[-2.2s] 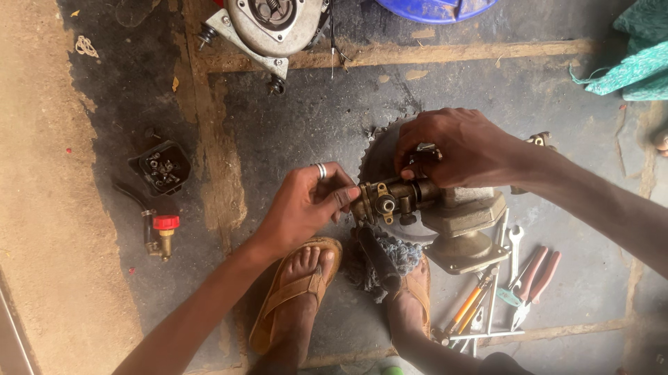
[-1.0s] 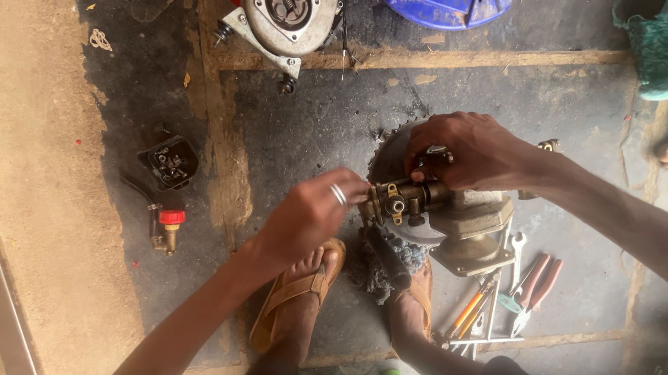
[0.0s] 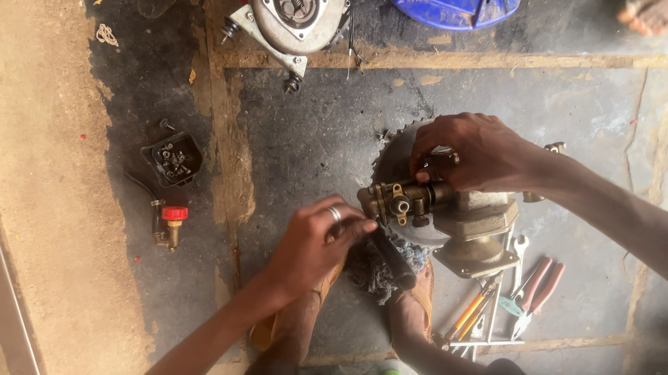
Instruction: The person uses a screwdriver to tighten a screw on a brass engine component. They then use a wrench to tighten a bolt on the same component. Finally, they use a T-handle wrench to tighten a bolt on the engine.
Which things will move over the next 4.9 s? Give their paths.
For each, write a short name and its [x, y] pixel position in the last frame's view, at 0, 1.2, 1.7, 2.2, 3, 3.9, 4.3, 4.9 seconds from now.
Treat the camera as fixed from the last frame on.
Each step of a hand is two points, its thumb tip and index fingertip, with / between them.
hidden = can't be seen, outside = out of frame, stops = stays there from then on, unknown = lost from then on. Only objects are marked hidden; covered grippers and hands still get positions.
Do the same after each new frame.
brass and aluminium pump assembly: [461, 206] [458, 204] [457, 207] [457, 207] [454, 207] [455, 194] [483, 206] [460, 179]
long T-handle socket wrench: [498, 291] [498, 291] [498, 291] [498, 291] [498, 291] [498, 291] [498, 291] [523, 312]
left hand: [368, 228]/[365, 226] [372, 228]/[370, 223] [369, 231]/[368, 230] [371, 232]/[370, 221] [364, 228]/[366, 220] [389, 279]/[375, 174] [480, 324]/[517, 191] [432, 266]/[498, 157]
right hand: [424, 169]/[414, 170] [423, 171]/[414, 170] [418, 172]/[412, 174] [424, 172]/[411, 172] [415, 171]/[414, 175] [550, 242]/[556, 230] [475, 314]/[479, 307] [470, 335]/[480, 327]

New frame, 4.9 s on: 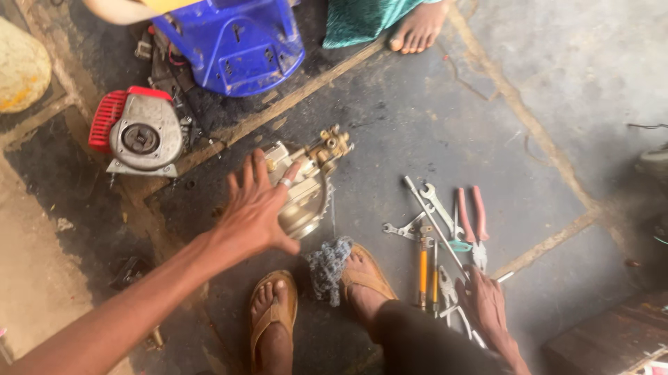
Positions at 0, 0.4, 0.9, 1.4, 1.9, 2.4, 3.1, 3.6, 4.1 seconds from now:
brass and aluminium pump assembly: [287, 182] [265, 180] [262, 180] [260, 176] [264, 179] [259, 167] stops
long T-handle socket wrench: [444, 240] [458, 259] [459, 254] [445, 235] [442, 226] [432, 227] [441, 224] [439, 226] [432, 225]
left hand: [295, 253]/[291, 155] [235, 249]/[290, 165] [227, 237]/[287, 168] [228, 234]/[290, 166] [230, 210]/[301, 162] [463, 242]/[464, 239] [463, 246]/[464, 234] [459, 248]/[455, 239] [457, 248]/[451, 242]
right hand: [457, 283]/[465, 271] [473, 294]/[471, 282] [485, 279]/[482, 277] [477, 258]/[475, 254] [495, 234]/[486, 231] [518, 261]/[513, 225] [504, 276]/[521, 247] [500, 275]/[513, 247] [514, 273]/[521, 262]

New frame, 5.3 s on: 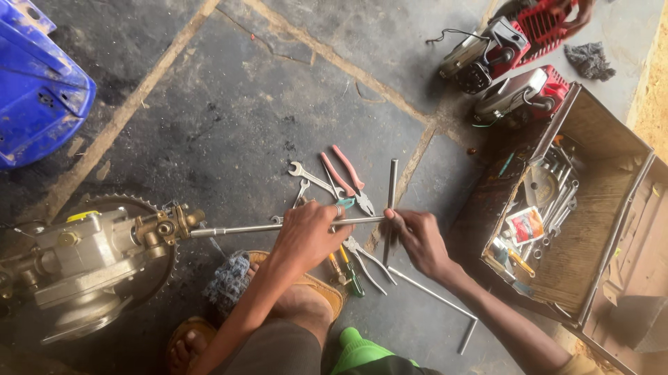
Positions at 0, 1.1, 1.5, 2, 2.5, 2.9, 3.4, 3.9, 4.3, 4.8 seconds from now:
brass and aluminium pump assembly: [83, 256] [83, 256] [83, 256] [82, 260] [100, 274] [105, 276] [101, 269] [91, 273] [103, 264] [108, 267]
long T-handle socket wrench: [297, 225] [296, 227] [297, 233] [299, 235] [323, 229] [324, 222] [333, 205] [305, 224] [305, 231] [326, 213]
left hand: [349, 225]/[343, 221] [349, 231]/[340, 221] [351, 240]/[340, 225] [137, 219]/[104, 217] [117, 225]/[118, 215] [124, 222]/[110, 212] [129, 219]/[112, 217] [128, 232]/[104, 229] [134, 218]/[85, 214] [143, 217]/[99, 220]
right hand: [392, 214]/[387, 226] [404, 217]/[416, 191] [379, 232]/[357, 219] [372, 230]/[355, 220] [374, 224]/[387, 233] [372, 205]/[376, 220] [415, 213]/[411, 188] [393, 204]/[388, 192] [366, 225]/[373, 208] [379, 179]/[395, 198]

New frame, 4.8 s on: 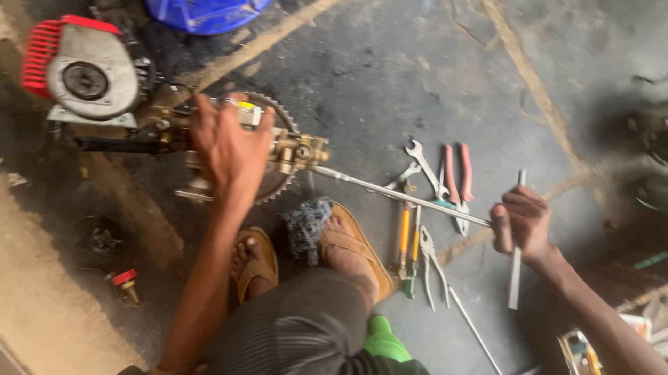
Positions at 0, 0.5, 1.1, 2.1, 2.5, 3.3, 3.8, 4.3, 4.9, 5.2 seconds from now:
brass and aluminium pump assembly: [230, 146] [231, 148] [240, 150] [234, 168] [231, 160] [231, 160] [233, 159] [232, 162] [221, 164] [221, 164]
long T-handle socket wrench: [423, 203] [424, 202] [432, 195] [444, 195] [418, 211] [421, 208] [413, 213] [426, 221] [421, 199] [419, 192]
left hand: [271, 119]/[238, 103] [273, 121]/[244, 107] [276, 117]/[251, 108] [269, 131]/[243, 120] [268, 126]/[241, 114] [269, 130]/[242, 119] [272, 128]/[244, 118] [265, 126]/[243, 113] [420, 203]/[413, 209] [410, 192]/[415, 190]
right hand: [501, 200]/[504, 227] [477, 233]/[475, 222] [492, 203]/[503, 209] [505, 228]/[499, 232] [474, 243]/[483, 230] [482, 215]/[484, 235] [474, 229]/[475, 243] [486, 235]/[484, 243] [460, 238]/[470, 217] [475, 205]/[473, 205]

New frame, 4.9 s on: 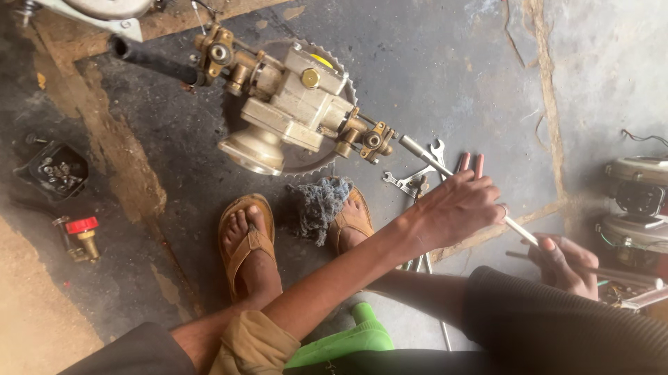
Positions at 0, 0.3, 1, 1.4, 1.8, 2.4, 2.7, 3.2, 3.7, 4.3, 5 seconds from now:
brass and aluminium pump assembly: [292, 104] [292, 104] [292, 104] [292, 104] [289, 115] [286, 115] [286, 116] [283, 113] [281, 114] stops
long T-handle socket wrench: [491, 205] [484, 196] [484, 188] [478, 190] [477, 196] [468, 190] [478, 196] [471, 192] [477, 182] [480, 197] [483, 190]
left hand: [485, 208]/[475, 213] [485, 195]/[491, 195] [527, 212]/[529, 207] [392, 108]/[395, 106] [339, 90]/[311, 67] [337, 86]/[311, 65] [336, 85]/[312, 65] [339, 84]/[316, 63] [340, 90]/[317, 66] stops
right hand: [536, 258]/[541, 237] [542, 225]/[530, 222] [537, 240]/[575, 227] [534, 227]/[540, 214] [544, 207]/[554, 206] [523, 219]/[517, 219] [527, 257]/[555, 218] [528, 206]/[522, 216] [539, 202]/[554, 196] [542, 239]/[552, 214] [539, 201]/[525, 209]

